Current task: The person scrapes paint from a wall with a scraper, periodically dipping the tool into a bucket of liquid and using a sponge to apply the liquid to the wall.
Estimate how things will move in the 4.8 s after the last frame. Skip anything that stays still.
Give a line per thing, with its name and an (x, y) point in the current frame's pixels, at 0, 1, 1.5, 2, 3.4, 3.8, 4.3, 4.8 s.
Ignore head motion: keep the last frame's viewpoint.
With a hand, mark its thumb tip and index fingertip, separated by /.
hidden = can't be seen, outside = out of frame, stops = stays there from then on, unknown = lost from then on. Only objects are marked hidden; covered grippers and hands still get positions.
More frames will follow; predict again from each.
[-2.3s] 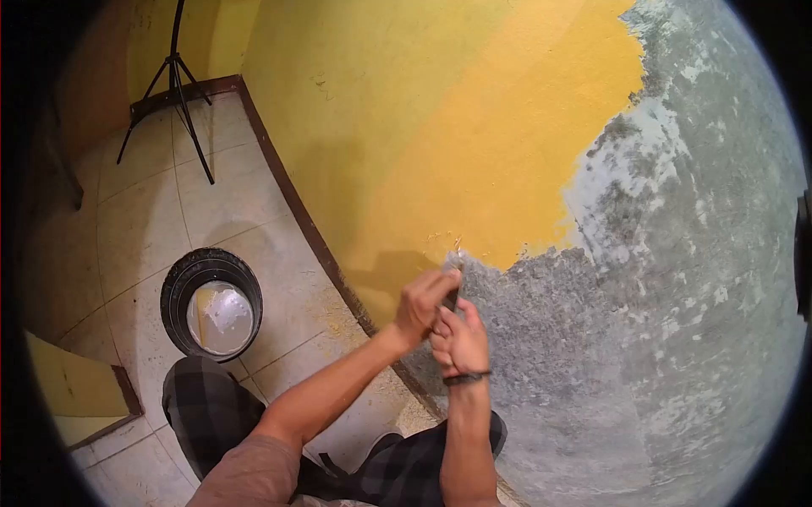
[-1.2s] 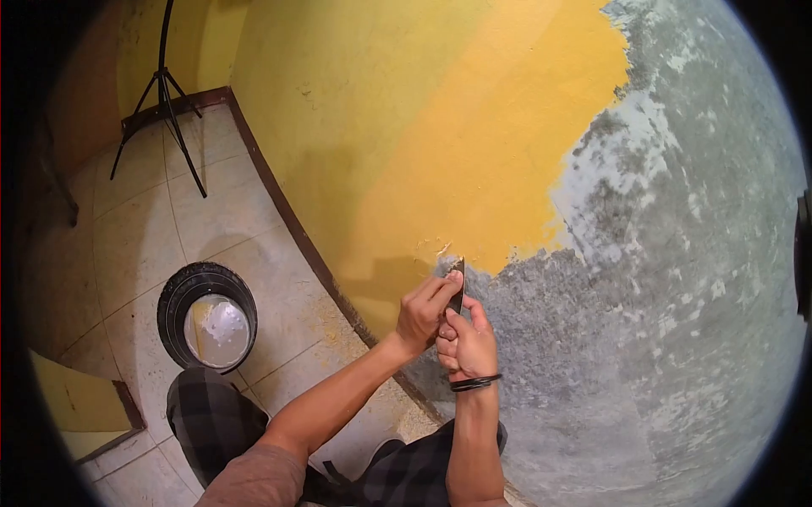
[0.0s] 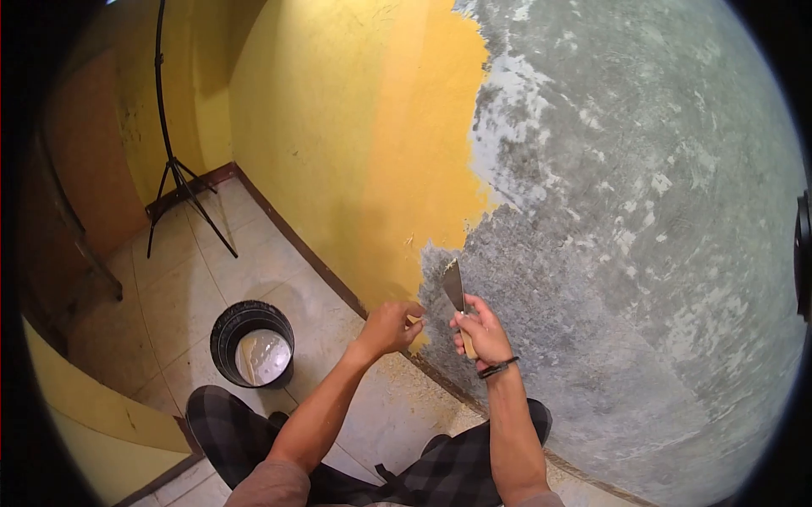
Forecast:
metal paint scraper with wooden handle: (459, 308) (260, 352) (266, 358) (273, 345) (471, 303) (466, 291) (462, 285) (460, 280)
left hand: (421, 323)/(419, 314) (204, 273)/(192, 266) (212, 283)/(195, 275) (213, 288)/(198, 279) (468, 308)/(467, 274) (466, 291)/(463, 267) (465, 283)/(459, 263) (465, 277)/(461, 265)
right hand: (456, 315)/(459, 299) (262, 352)/(265, 345) (268, 356)/(274, 350) (281, 348)/(287, 341) (472, 298)/(469, 284) (466, 305)/(467, 284) (458, 308)/(464, 281) (457, 300)/(459, 287)

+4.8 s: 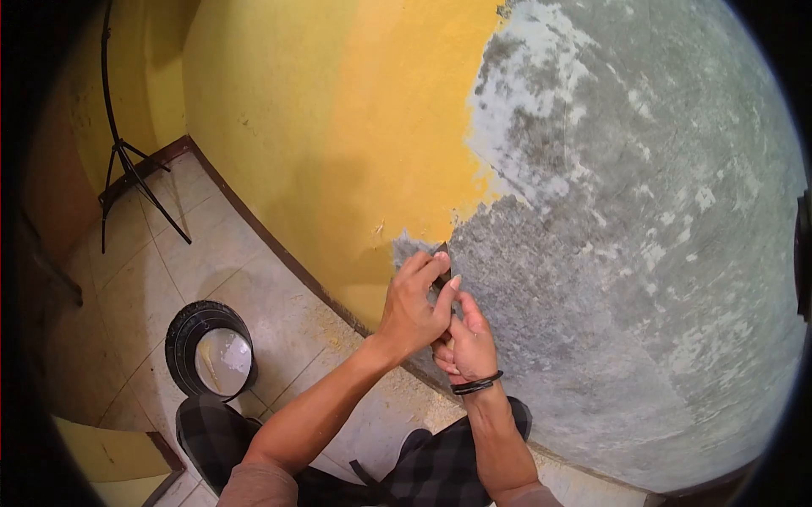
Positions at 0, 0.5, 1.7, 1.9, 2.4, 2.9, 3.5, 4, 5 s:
metal paint scraper with wooden handle: (447, 286) (444, 287) (447, 297) (443, 291) (431, 285) (437, 283) (443, 292) (431, 276) (439, 287)
left hand: (453, 284)/(448, 268) (446, 272)/(445, 256) (450, 293)/(444, 258) (446, 286)/(441, 251) (436, 283)/(432, 248) (440, 278)/(426, 242) (448, 291)/(435, 253) (446, 279)/(429, 245) (443, 282)/(432, 250)
right hand: (443, 312)/(443, 293) (441, 308)/(442, 285) (444, 307)/(445, 286) (440, 300)/(438, 282) (428, 294)/(427, 278) (431, 287)/(428, 274) (437, 302)/(437, 289) (431, 287)/(430, 277) (434, 295)/(435, 285)

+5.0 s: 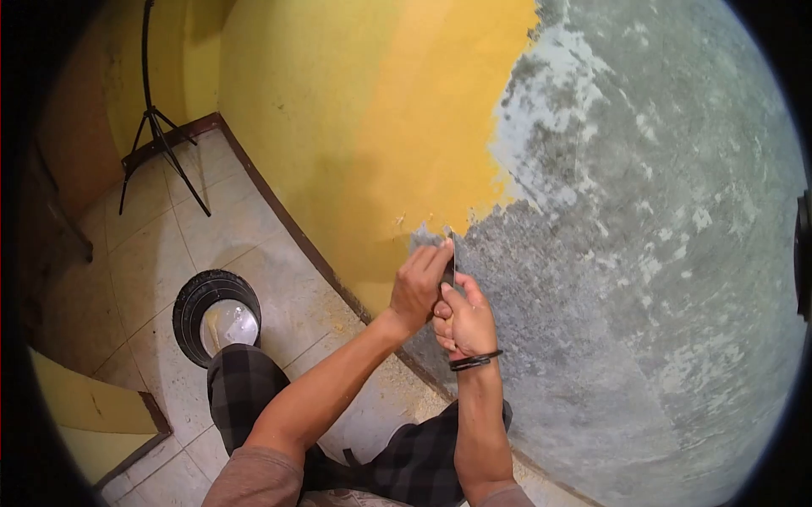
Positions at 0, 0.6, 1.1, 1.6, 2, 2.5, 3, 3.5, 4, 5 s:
metal paint scraper with wooden handle: (450, 278) (433, 261) (446, 280) (446, 281) (443, 278) (438, 271) (443, 280) (431, 262) (451, 281) (467, 288)
left hand: (454, 274)/(448, 243) (431, 263)/(432, 235) (444, 275)/(446, 246) (444, 278)/(447, 250) (439, 273)/(442, 247) (436, 268)/(435, 240) (440, 276)/(442, 247) (439, 266)/(431, 235) (448, 279)/(448, 245) (476, 289)/(469, 263)
right hand: (445, 284)/(447, 276) (429, 274)/(428, 268) (439, 287)/(442, 281) (439, 288)/(443, 281) (439, 287)/(441, 282) (436, 280)/(437, 274) (438, 288)/(441, 281) (428, 270)/(431, 265) (452, 287)/(455, 281) (461, 311)/(466, 280)

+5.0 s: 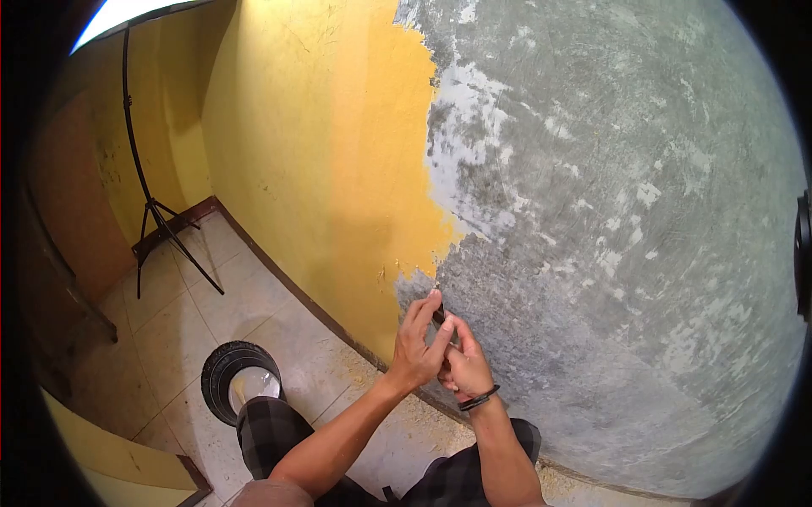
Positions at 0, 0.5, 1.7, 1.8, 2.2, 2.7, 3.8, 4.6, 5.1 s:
metal paint scraper with wooden handle: (443, 322) (441, 320) (434, 304) (429, 306) (439, 316) (450, 321) (441, 314) (445, 323) (419, 304)
left hand: (448, 322)/(440, 300) (444, 310)/(436, 293) (441, 295)/(433, 279) (429, 290)/(424, 276) (441, 302)/(439, 286) (440, 322)/(443, 286) (440, 310)/(434, 281) (442, 317)/(436, 289) (420, 302)/(415, 278)
right hand: (443, 343)/(444, 315) (437, 335)/(434, 317) (436, 315)/(429, 296) (426, 317)/(422, 297) (438, 329)/(437, 309) (448, 330)/(446, 312) (440, 326)/(440, 305) (438, 335)/(442, 310) (418, 315)/(419, 296)

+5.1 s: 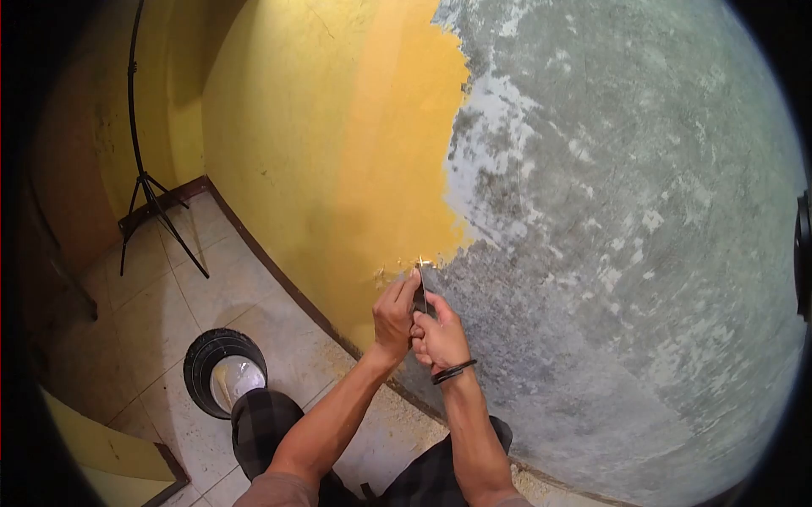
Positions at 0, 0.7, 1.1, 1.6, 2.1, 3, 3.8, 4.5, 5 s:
metal paint scraper with wooden handle: (421, 304) (440, 315) (432, 303) (419, 300) (435, 312) (409, 294) (428, 315) (422, 309) (421, 316)
left hand: (423, 303)/(420, 278) (440, 309)/(435, 282) (434, 300)/(429, 273) (415, 293)/(413, 267) (432, 300)/(429, 274) (411, 294)/(405, 264) (423, 299)/(417, 277) (417, 297)/(418, 278) (421, 312)/(413, 288)
right hand: (421, 315)/(421, 296) (434, 326)/(439, 309) (428, 317)/(429, 300) (412, 308)/(414, 290) (430, 323)/(433, 302) (402, 305)/(406, 290) (417, 316)/(421, 303) (416, 316)/(419, 304) (416, 322)/(419, 314)

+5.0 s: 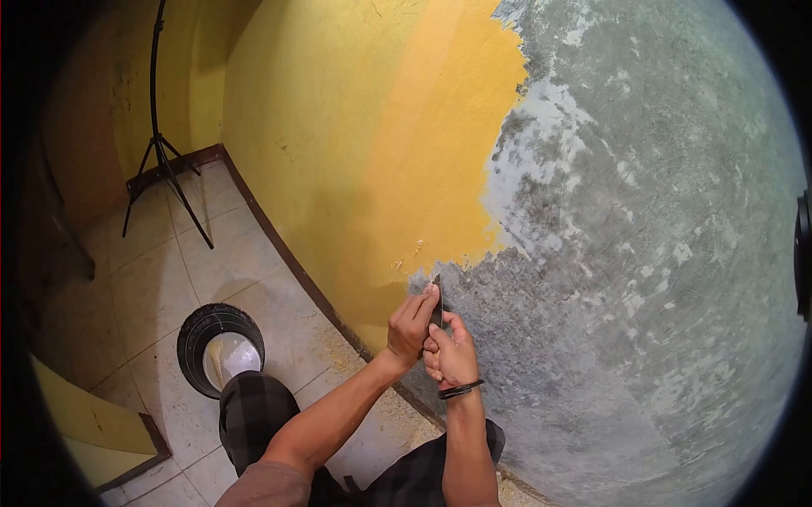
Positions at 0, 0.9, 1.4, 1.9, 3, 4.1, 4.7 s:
metal paint scraper with wooden handle: (438, 317) (434, 313) (424, 300) (410, 301) (223, 349) (430, 311) (387, 281)
left hand: (437, 313)/(433, 287) (435, 307)/(435, 289) (430, 300)/(423, 277) (406, 296)/(403, 274) (217, 341)/(207, 341) (253, 330)/(244, 328) (252, 326)/(244, 325)
right hand: (432, 323)/(435, 315) (429, 326)/(433, 321) (418, 308)/(423, 301) (405, 307)/(407, 301) (225, 361)/(229, 360) (445, 318)/(452, 313) (386, 272)/(387, 262)

